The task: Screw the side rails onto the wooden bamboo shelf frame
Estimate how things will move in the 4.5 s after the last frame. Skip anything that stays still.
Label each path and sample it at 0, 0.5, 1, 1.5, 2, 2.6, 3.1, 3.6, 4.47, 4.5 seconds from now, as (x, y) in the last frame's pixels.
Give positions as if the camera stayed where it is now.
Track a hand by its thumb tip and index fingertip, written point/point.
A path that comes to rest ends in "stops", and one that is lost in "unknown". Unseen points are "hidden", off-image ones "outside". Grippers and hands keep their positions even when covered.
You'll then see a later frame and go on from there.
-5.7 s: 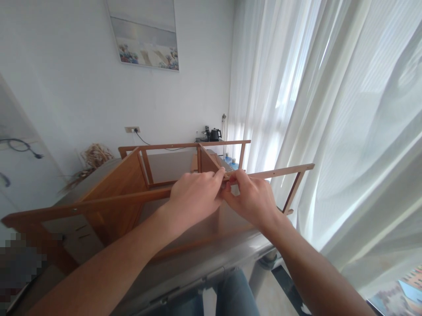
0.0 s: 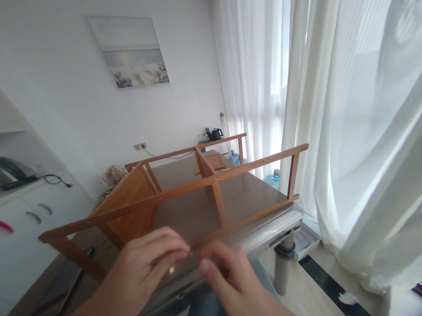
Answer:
small metal screw: (216, 179) (216, 179) (216, 179) (216, 179) (216, 163) hidden hidden (228, 181) hidden hidden
bamboo shelf frame: (193, 187) (193, 187) (195, 180) (191, 173) (193, 168) (197, 172) (201, 180) (204, 186) (204, 190) (204, 190)
left hand: (177, 251)/(182, 257) (218, 203)/(222, 185) (223, 182)/(220, 169) (219, 171)/(217, 159) (227, 164)/(229, 162) (229, 170)/(226, 178) (228, 177)/(229, 182) (227, 184)/(230, 178) (223, 186)/(225, 172) (223, 186)/(225, 172)
right hand: (204, 261)/(200, 270) (247, 222)/(246, 237) (234, 195)/(235, 200) (230, 177)/(228, 183) (225, 167)/(222, 173) (224, 170)/(225, 174) (227, 176)/(225, 179) (233, 184)/(231, 185) (253, 204)/(248, 206) (254, 206)/(249, 208)

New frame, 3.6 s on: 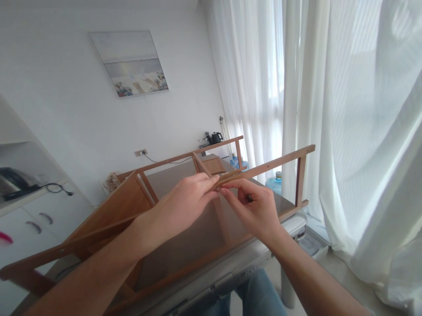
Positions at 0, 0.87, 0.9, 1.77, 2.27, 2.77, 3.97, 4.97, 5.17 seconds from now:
small metal hex key: hidden hidden hidden hidden (237, 214) (223, 193) (217, 191) stops
right hand: (225, 191)/(224, 191) (248, 212)/(242, 214) (248, 213)/(243, 216) (236, 278)/(223, 259) (252, 229)/(242, 221) (238, 205)/(225, 196) (226, 214)/(218, 202) (225, 194)/(221, 191) (226, 199)/(224, 197)

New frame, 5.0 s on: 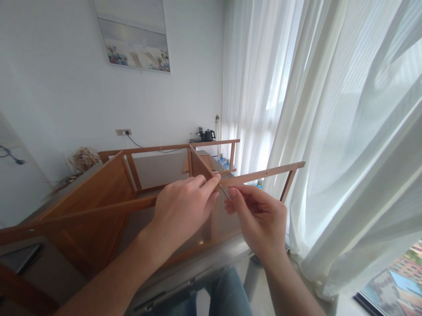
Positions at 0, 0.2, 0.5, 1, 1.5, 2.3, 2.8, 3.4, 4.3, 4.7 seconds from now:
right hand: (231, 193)/(228, 190) (231, 198)/(229, 196) (233, 203)/(232, 191) (228, 212)/(225, 199) (224, 205)/(225, 199) (231, 200)/(233, 198) (229, 204)/(225, 200) (229, 204)/(225, 201) (230, 200)/(233, 191) (227, 212)/(225, 200)

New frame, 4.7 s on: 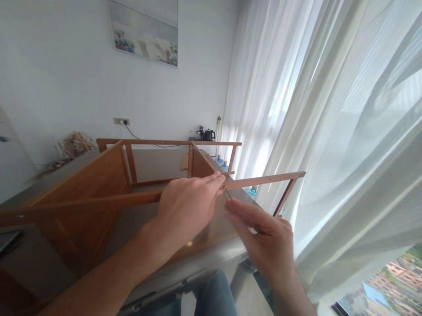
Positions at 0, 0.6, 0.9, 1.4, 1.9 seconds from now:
right hand: (230, 215)/(230, 202) (238, 194)/(236, 186) (239, 198)/(238, 195) (232, 199)/(231, 218) (231, 213)/(230, 203)

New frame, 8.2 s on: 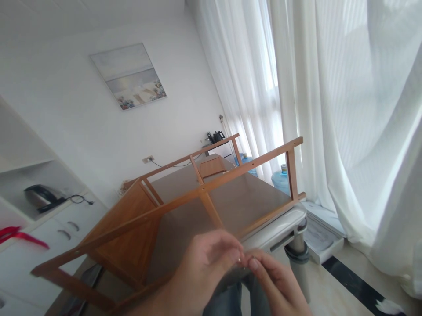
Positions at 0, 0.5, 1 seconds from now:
left hand: (242, 251)/(243, 257) (251, 280)/(253, 281) (219, 238)/(219, 212)

